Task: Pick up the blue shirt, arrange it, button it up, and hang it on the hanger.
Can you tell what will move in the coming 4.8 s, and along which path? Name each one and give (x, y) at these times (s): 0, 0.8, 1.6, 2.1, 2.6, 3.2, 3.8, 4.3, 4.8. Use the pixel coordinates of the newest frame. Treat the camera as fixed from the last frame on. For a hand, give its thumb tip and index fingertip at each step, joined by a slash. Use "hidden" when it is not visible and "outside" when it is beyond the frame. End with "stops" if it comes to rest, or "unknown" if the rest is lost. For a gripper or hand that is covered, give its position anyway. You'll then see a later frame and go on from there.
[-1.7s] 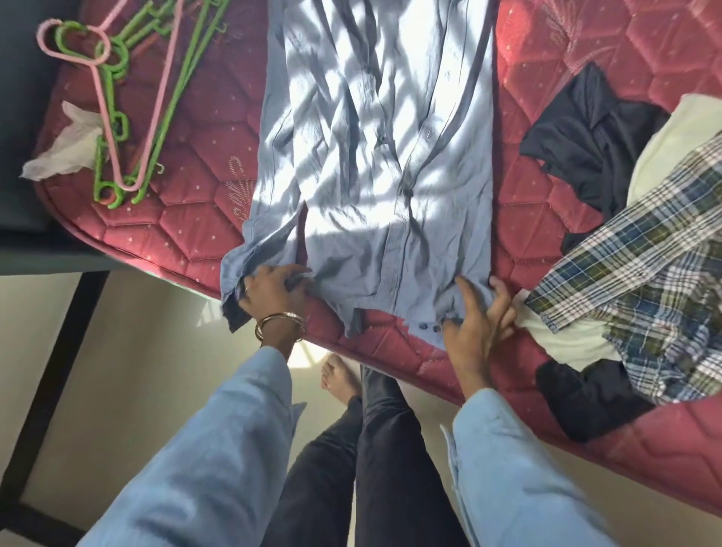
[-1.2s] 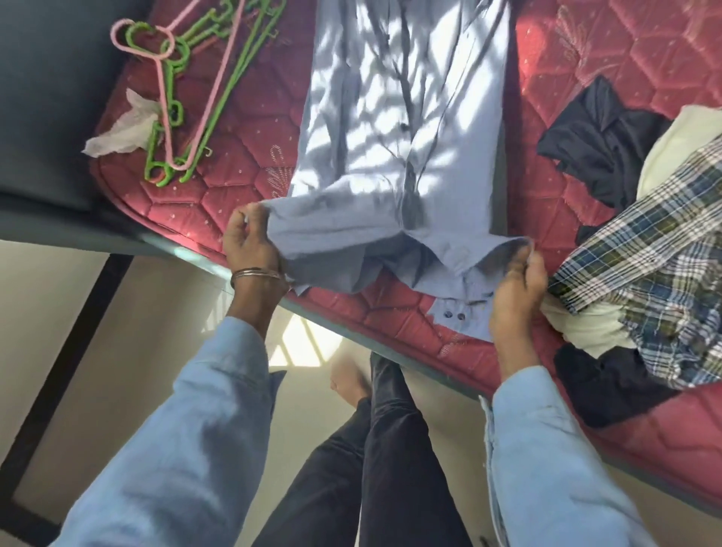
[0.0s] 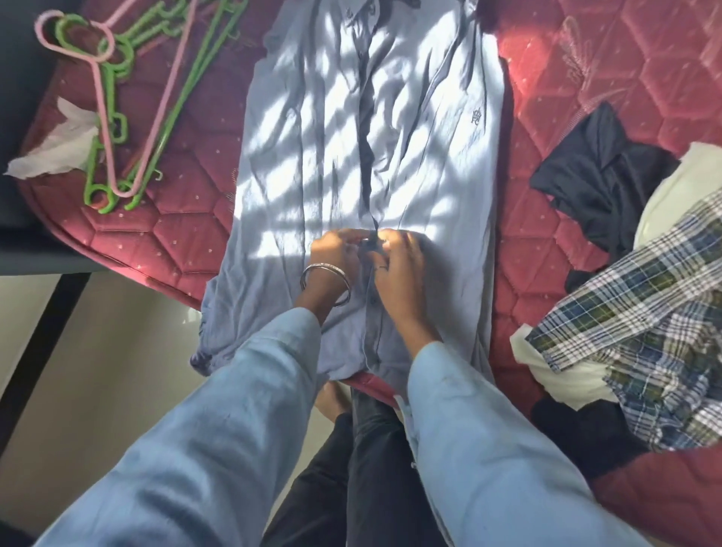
left hand: (345, 247)/(365, 236) (378, 244)/(375, 244) (384, 222)/(376, 241) (378, 234)/(375, 230) (373, 233)/(369, 229) (372, 165)/(360, 170) (369, 177)/(365, 180) (367, 180)/(365, 182) (363, 180)/(362, 184)
right hand: (376, 256)/(381, 242) (391, 252)/(386, 252) (387, 247)/(387, 248) (383, 243)/(385, 242) (390, 250)/(386, 243) (386, 178)/(404, 177) (392, 176)/(414, 180) (414, 192)/(410, 191) (424, 189)/(424, 198)

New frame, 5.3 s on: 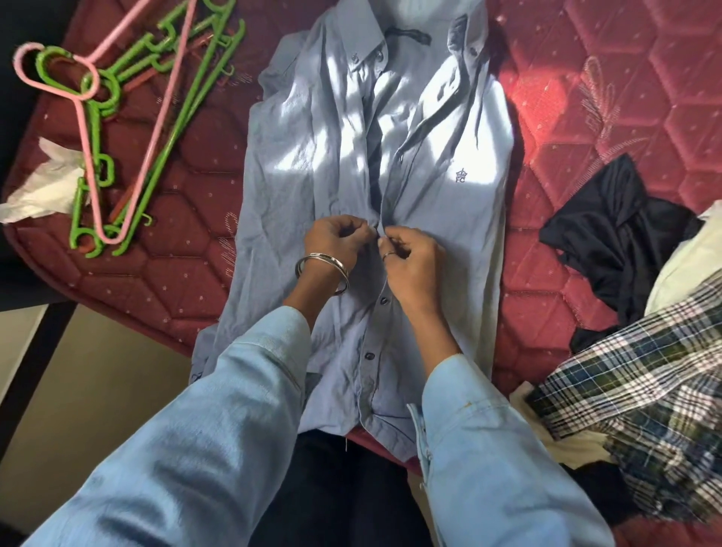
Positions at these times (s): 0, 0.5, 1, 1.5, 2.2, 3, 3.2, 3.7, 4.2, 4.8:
blue button-up shirt: (375, 237) (374, 235) (374, 233) (376, 232) (375, 236) (382, 232) (378, 238) (370, 253) (361, 270) (361, 266)
left hand: (370, 228)/(371, 233) (382, 222)/(377, 235) (378, 230)/(371, 227) (381, 219)/(376, 221) (362, 220)/(360, 211) (258, 152)/(294, 176) unknown
right hand: (385, 241)/(382, 236) (383, 240)/(381, 230) (388, 233)/(382, 233) (384, 238)/(386, 238) (398, 236)/(395, 241) (491, 176)/(468, 178) unknown

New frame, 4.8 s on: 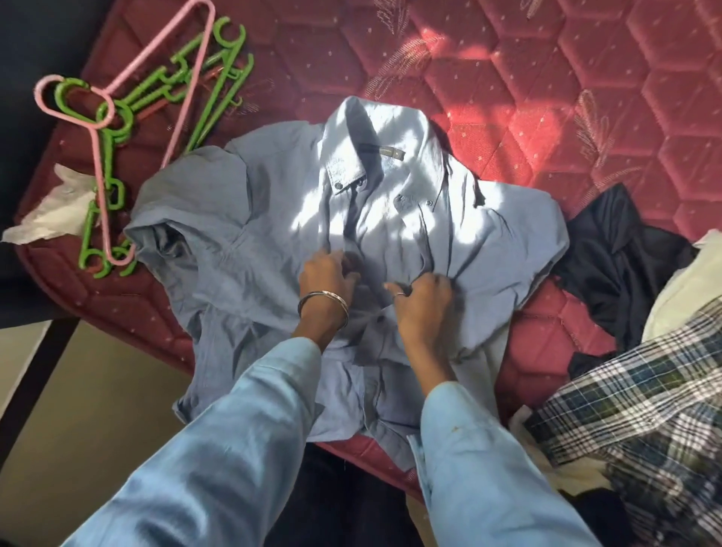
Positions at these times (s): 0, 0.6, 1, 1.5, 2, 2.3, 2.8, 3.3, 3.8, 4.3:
left hand: (355, 271)/(348, 267) (369, 271)/(365, 274) (374, 266)/(373, 267) (375, 267)/(379, 273) (384, 259)/(379, 269) (372, 259)/(370, 262) (360, 260)/(363, 234) (331, 327)/(306, 253) (117, 237)/(121, 230) (110, 201)/(104, 206)
right hand: (394, 284)/(419, 289) (417, 265)/(407, 261) (392, 267)/(401, 251) (392, 265)/(388, 250) (384, 275)/(383, 246) (382, 273)/(383, 247) (393, 263)/(388, 235) (395, 316)/(431, 260) (247, 228)/(250, 216) (144, 155)/(146, 139)

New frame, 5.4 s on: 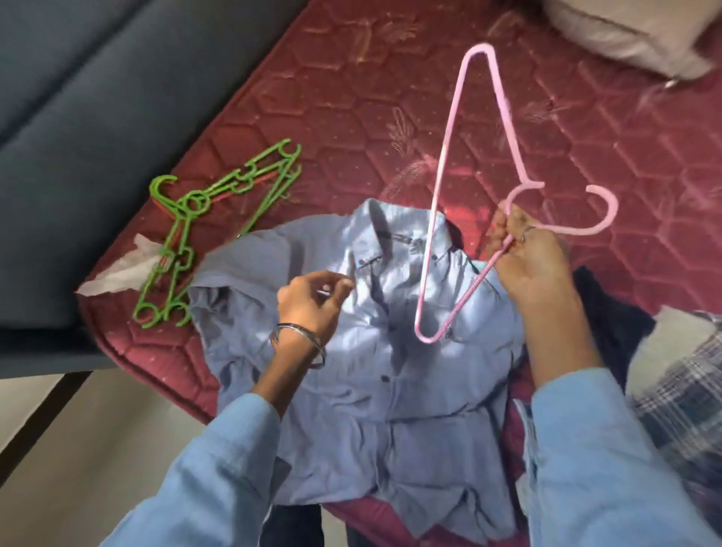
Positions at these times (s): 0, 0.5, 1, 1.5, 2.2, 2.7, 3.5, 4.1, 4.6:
blue button-up shirt: (372, 367) (376, 377) (376, 370) (381, 369) (391, 314) (388, 324) (356, 381) (358, 388) (362, 376)
pink plastic hanger: (476, 197) (463, 118) (392, 201) (422, 243) (416, 176) (422, 178) (422, 178) (375, 253) (372, 235)
left hand: (353, 278)/(353, 284) (384, 213)/(353, 220) (340, 198)/(330, 210) (330, 175)/(323, 177) (356, 177)/(353, 183) (344, 284)/(282, 305) (279, 388)/(240, 349) (356, 324)/(317, 259) (318, 306)/(309, 251)
right hand: (503, 214)/(499, 206) (483, 146)/(481, 138) (424, 196)/(425, 196) (451, 241)/(448, 242) (431, 137)/(449, 113) (452, 307)/(481, 329) (442, 421)/(471, 405) (399, 234)/(396, 225) (386, 215)/(391, 203)

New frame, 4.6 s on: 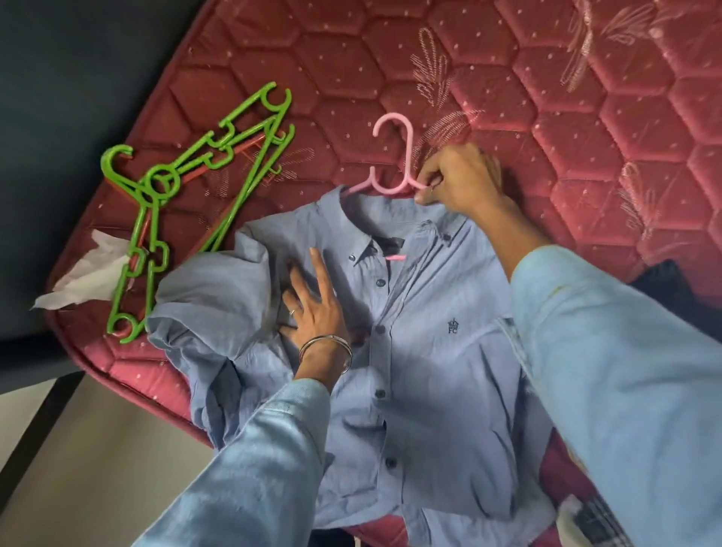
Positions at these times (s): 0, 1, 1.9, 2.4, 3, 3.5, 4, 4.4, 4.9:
pink plastic hanger: (390, 220) (395, 237) stops
left hand: (324, 312)/(309, 251) (383, 283)/(378, 279) (387, 265)/(394, 253) (392, 269)/(389, 252) (394, 251)/(388, 258) (401, 268)/(390, 259) (377, 265)/(383, 240) (377, 239)/(383, 236) (382, 234)/(379, 221)
right hand: (409, 195)/(415, 177) (412, 313)/(418, 284) (403, 280)/(408, 299) (403, 279)/(405, 264) (394, 276)/(394, 274) (393, 279)/(396, 273) (397, 277)/(392, 283) (395, 281)/(398, 286) (422, 226)/(420, 228)

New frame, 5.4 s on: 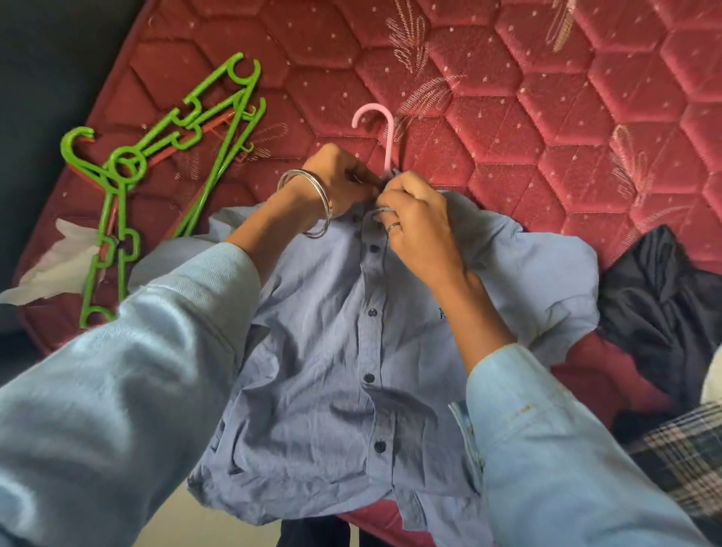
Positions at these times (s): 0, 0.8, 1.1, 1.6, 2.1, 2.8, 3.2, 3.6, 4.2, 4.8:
blue button-up shirt: (369, 358) (368, 358) (369, 358) (368, 358) (368, 358) (368, 359) (374, 311) (379, 301) (432, 478) hidden
pink plastic hanger: (375, 205) (375, 205) (375, 205) (375, 205) (375, 205) (367, 207) (414, 124) (405, 100) hidden hidden
left hand: (370, 191)/(377, 183) (364, 192)/(364, 189) (374, 221)/(378, 202) (357, 217)/(362, 180) (377, 229)/(364, 174) (272, 261)/(252, 198) (200, 184)/(194, 172) (307, 95)/(275, 41) (17, 57)/outside unknown
right hand: (397, 208)/(387, 209) (389, 209)/(384, 211) (390, 219)/(387, 218) (384, 208)/(377, 206) (384, 203)/(382, 206) (373, 161)/(388, 148) (434, 71)/(440, 72) (432, 76)/(435, 48) unknown

